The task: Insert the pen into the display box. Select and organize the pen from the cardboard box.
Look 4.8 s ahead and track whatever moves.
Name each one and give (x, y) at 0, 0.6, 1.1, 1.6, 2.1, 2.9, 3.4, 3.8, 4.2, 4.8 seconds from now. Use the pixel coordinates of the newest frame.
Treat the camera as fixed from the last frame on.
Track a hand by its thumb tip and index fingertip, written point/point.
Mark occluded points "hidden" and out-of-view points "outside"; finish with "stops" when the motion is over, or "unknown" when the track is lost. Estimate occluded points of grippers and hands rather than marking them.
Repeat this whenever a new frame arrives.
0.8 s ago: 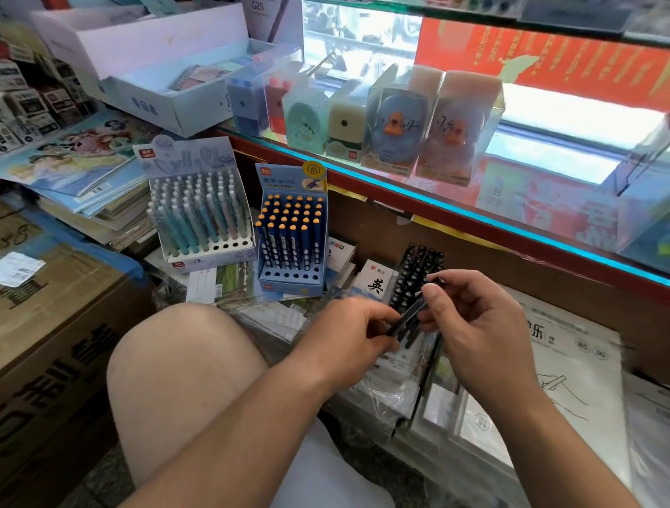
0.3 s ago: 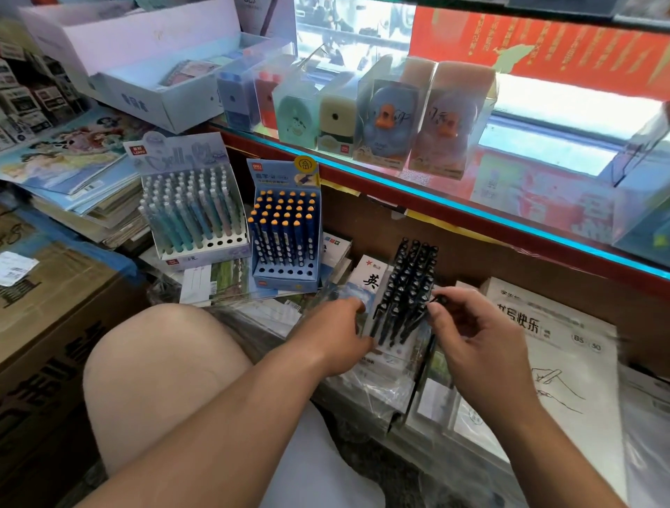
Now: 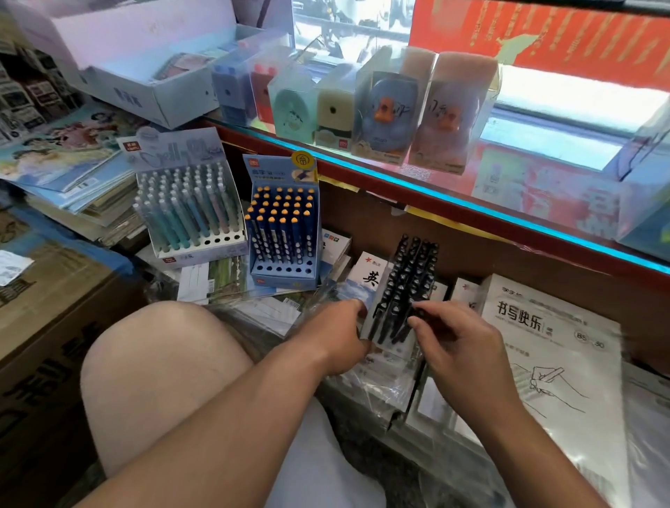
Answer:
black pen: (407, 323) (392, 326) hidden hidden hidden hidden hidden hidden hidden hidden
left hand: (375, 341)/(372, 319) (363, 334)/(362, 308) outside outside outside outside outside outside outside outside
right hand: (413, 320)/(410, 303) (389, 317)/(397, 292) (63, 262)/(62, 225) outside outside outside outside outside outside outside

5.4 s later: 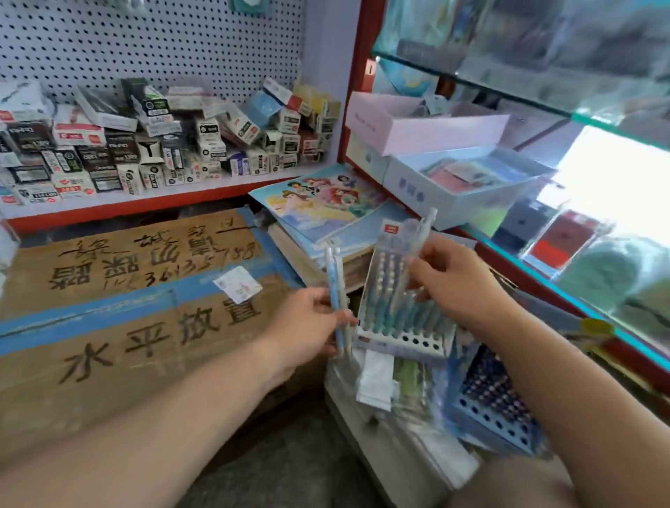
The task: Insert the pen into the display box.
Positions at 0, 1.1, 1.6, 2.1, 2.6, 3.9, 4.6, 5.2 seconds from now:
light blue pen: (334, 295) (362, 313) (367, 316) (369, 319) (383, 316) (411, 314) (448, 320) (441, 326)
pale gray pen: (342, 294) (369, 313) (374, 316) (377, 318) (415, 318) hidden (432, 321) (432, 321)
pale gray pen: (416, 252) (425, 307) (421, 314) (420, 316) hidden hidden (420, 318) (420, 318)
left hand: (348, 313)/(350, 307) (375, 332)/(377, 320) (379, 334)/(382, 319) (382, 336)/(385, 320) (391, 335)/(396, 323) (404, 337)/(405, 321) (371, 332)/(363, 315) (370, 330)/(363, 311)
right hand: (406, 257)/(411, 269) (428, 305)/(428, 308) (412, 308)/(426, 318) (419, 296)/(426, 298) (427, 286)/(431, 287) (415, 293)/(414, 296) (448, 296)/(450, 302) (439, 313)/(449, 321)

